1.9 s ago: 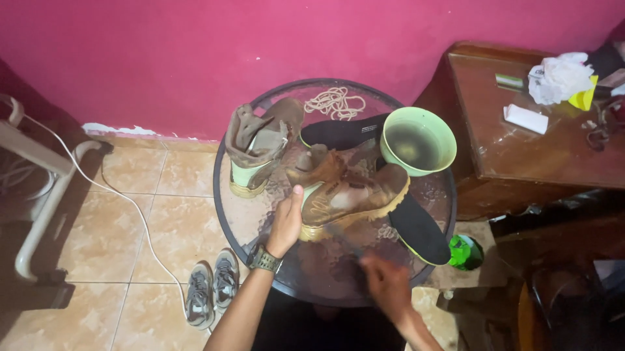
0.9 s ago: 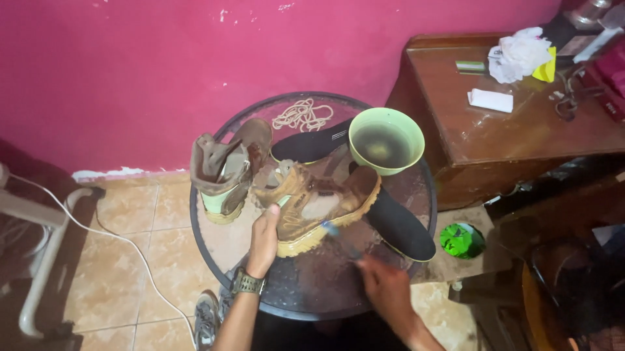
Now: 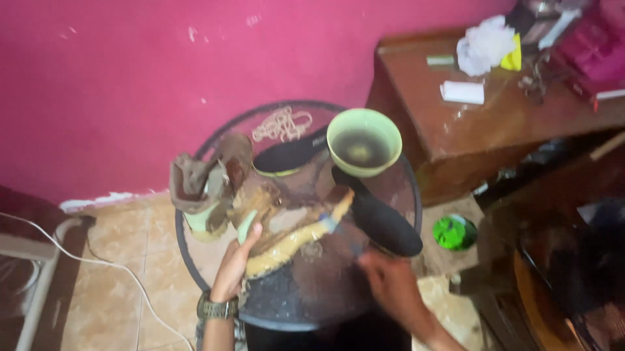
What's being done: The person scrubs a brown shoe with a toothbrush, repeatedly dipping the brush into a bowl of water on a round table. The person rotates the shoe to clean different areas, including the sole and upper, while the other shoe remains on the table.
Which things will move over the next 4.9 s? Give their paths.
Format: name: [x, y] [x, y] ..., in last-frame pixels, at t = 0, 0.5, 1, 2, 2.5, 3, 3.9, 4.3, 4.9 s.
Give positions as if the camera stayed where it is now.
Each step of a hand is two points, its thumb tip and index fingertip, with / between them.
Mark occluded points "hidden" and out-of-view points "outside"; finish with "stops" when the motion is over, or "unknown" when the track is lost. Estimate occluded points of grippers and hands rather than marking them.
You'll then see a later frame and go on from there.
brown boot with green heel: [285, 226] [288, 227] [286, 223] [291, 234] [293, 240] [296, 250] [290, 245] [302, 249] [317, 262]
blue toothbrush: [348, 241] [369, 208] [368, 201] [374, 214] [370, 214] [366, 211] [339, 240] [363, 212] [355, 228]
left hand: [260, 225]/[261, 216] [264, 223]/[259, 216] [262, 223]/[260, 214] [270, 252]/[264, 243] [262, 279]/[255, 251] [258, 286]/[258, 259] [260, 282]/[252, 257] [248, 294]/[266, 260] [275, 307]/[299, 285]
right hand: [362, 262]/[363, 274] [380, 229]/[373, 227] [379, 218]/[374, 228] [389, 231]/[381, 239] [384, 232]/[377, 239] [378, 228]/[370, 237] [352, 260]/[351, 249] [369, 237]/[364, 231] [373, 246]/[368, 245]

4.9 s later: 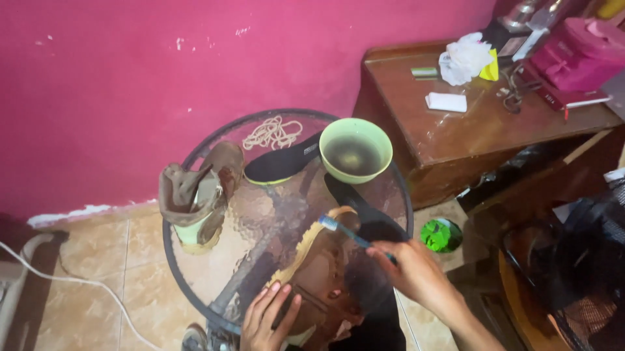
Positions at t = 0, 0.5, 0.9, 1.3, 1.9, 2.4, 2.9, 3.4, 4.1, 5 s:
brown boot with green heel: [317, 273] [319, 277] [318, 275] [314, 275] [304, 277] [307, 281] [305, 277] [283, 256] [281, 252] [277, 250]
blue toothbrush: [353, 237] [358, 243] [354, 231] [347, 234] [345, 247] [343, 256] [335, 257] [292, 274] [270, 298] [268, 287]
left hand: [276, 321]/[300, 297] [285, 316]/[304, 300] [288, 309]/[304, 293] [300, 322]/[302, 290] [266, 288]/[234, 268] [275, 275]/[266, 259] [279, 275]/[276, 260] [268, 273]/[259, 262] [269, 273]/[265, 276] [280, 287]/[248, 266]
right hand: [372, 254]/[366, 253] [373, 261]/[368, 263] [369, 242]/[373, 256] [360, 255]/[364, 259] [363, 268]/[362, 263] [369, 280]/[355, 275] [354, 277]/[346, 270] [310, 293]/[309, 289] [288, 309]/[293, 304] [316, 312]/[287, 287]

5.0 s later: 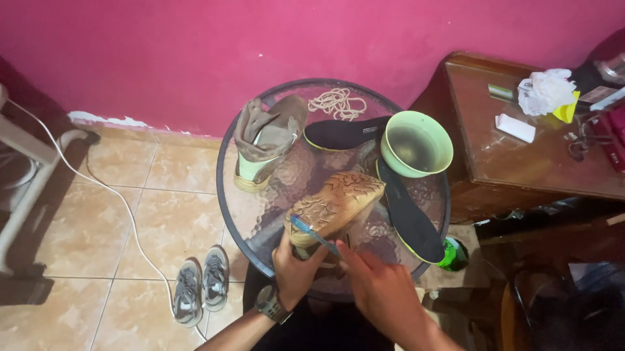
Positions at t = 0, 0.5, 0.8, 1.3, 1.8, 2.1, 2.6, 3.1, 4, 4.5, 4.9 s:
blue toothbrush: [320, 240] [354, 216] [338, 219] [378, 197] [390, 199] [398, 195] [393, 188] [378, 181] [342, 219] [322, 224] [321, 243]
left hand: [328, 244]/[302, 216] [331, 244]/[301, 214] [334, 245]/[288, 209] [333, 239]/[308, 216] [332, 237]/[315, 213] [328, 244]/[313, 227] [328, 245]/[309, 223] [332, 241]/[312, 215] [337, 242]/[307, 209] [334, 241]/[317, 224] [336, 242]/[332, 227]
right hand: [358, 275]/[340, 245] [390, 247]/[365, 228] [370, 242]/[355, 228] [390, 219]/[390, 208] [401, 217]/[397, 209] [407, 207]/[404, 202] [404, 198]/[400, 196] [393, 185]/[385, 188] [362, 234]/[368, 234] [340, 242]/[355, 237] [343, 254]/[362, 255]

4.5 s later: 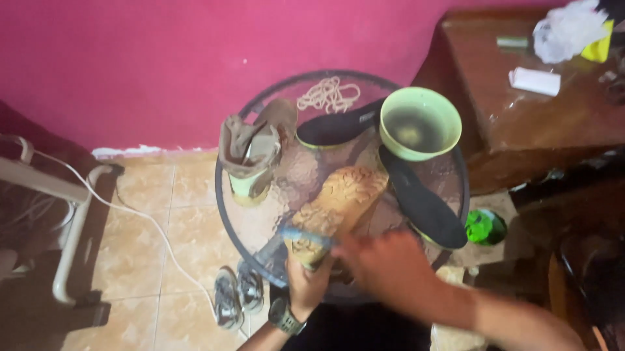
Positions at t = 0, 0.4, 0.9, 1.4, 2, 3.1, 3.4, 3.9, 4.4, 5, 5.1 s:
blue toothbrush: [314, 239] [317, 259] [339, 231] [344, 223] [325, 250] [340, 235] [383, 193] [384, 187] [387, 178] [410, 182] [411, 185]
left hand: [335, 251]/[316, 236] [335, 253]/[329, 238] [336, 255]/[316, 234] [339, 254]/[310, 226] [332, 252]/[313, 231] [335, 253]/[297, 225] [333, 251]/[310, 230] [334, 251]/[304, 227] [335, 252]/[312, 232] [328, 246]/[309, 228] [328, 245]/[306, 226]
right hand: [335, 256]/[352, 247] [340, 268]/[362, 266] [360, 245]/[376, 254] [363, 237]/[392, 249] [351, 268]/[372, 265] [360, 248]/[370, 248] [395, 207]/[413, 213] [400, 196]/[395, 200] [394, 179]/[408, 190] [419, 190]/[440, 209] [419, 195]/[437, 214]

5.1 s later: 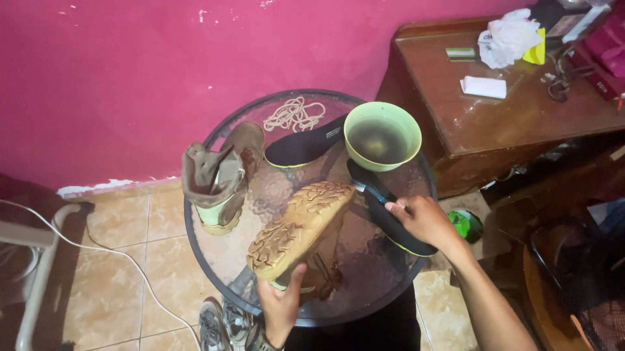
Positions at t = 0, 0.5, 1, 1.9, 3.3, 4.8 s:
brown boot with green heel: [301, 237] [302, 237] [301, 236] [300, 235] [290, 215] [288, 213]
blue toothbrush: [379, 196] [397, 154] [405, 165] [411, 173] [407, 167] [411, 167]
left hand: [301, 266]/[279, 248] [296, 263]/[267, 248] [295, 261]/[274, 248] [268, 257]/[260, 247] [285, 262]/[240, 245] [286, 255]/[256, 230]
right hand: [388, 205]/[406, 222] [406, 160]/[406, 157] [418, 179]/[417, 171] [421, 191]/[420, 181] stops

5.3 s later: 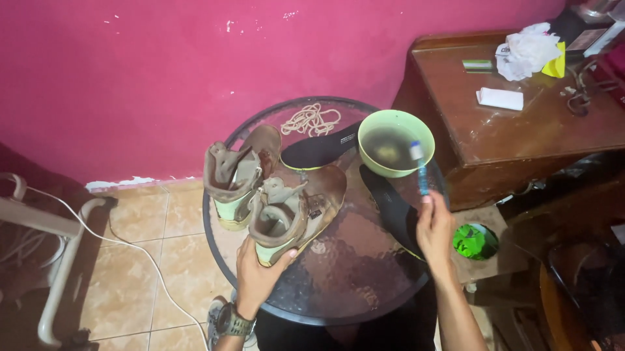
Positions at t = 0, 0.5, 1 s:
blue toothbrush: [422, 173] [404, 180] [437, 173]
left hand: [294, 252]/[266, 226] [284, 248]/[268, 226] [276, 244]/[266, 222]
right hand: [427, 200]/[423, 193] [413, 202]/[401, 202] [432, 201]/[433, 194]

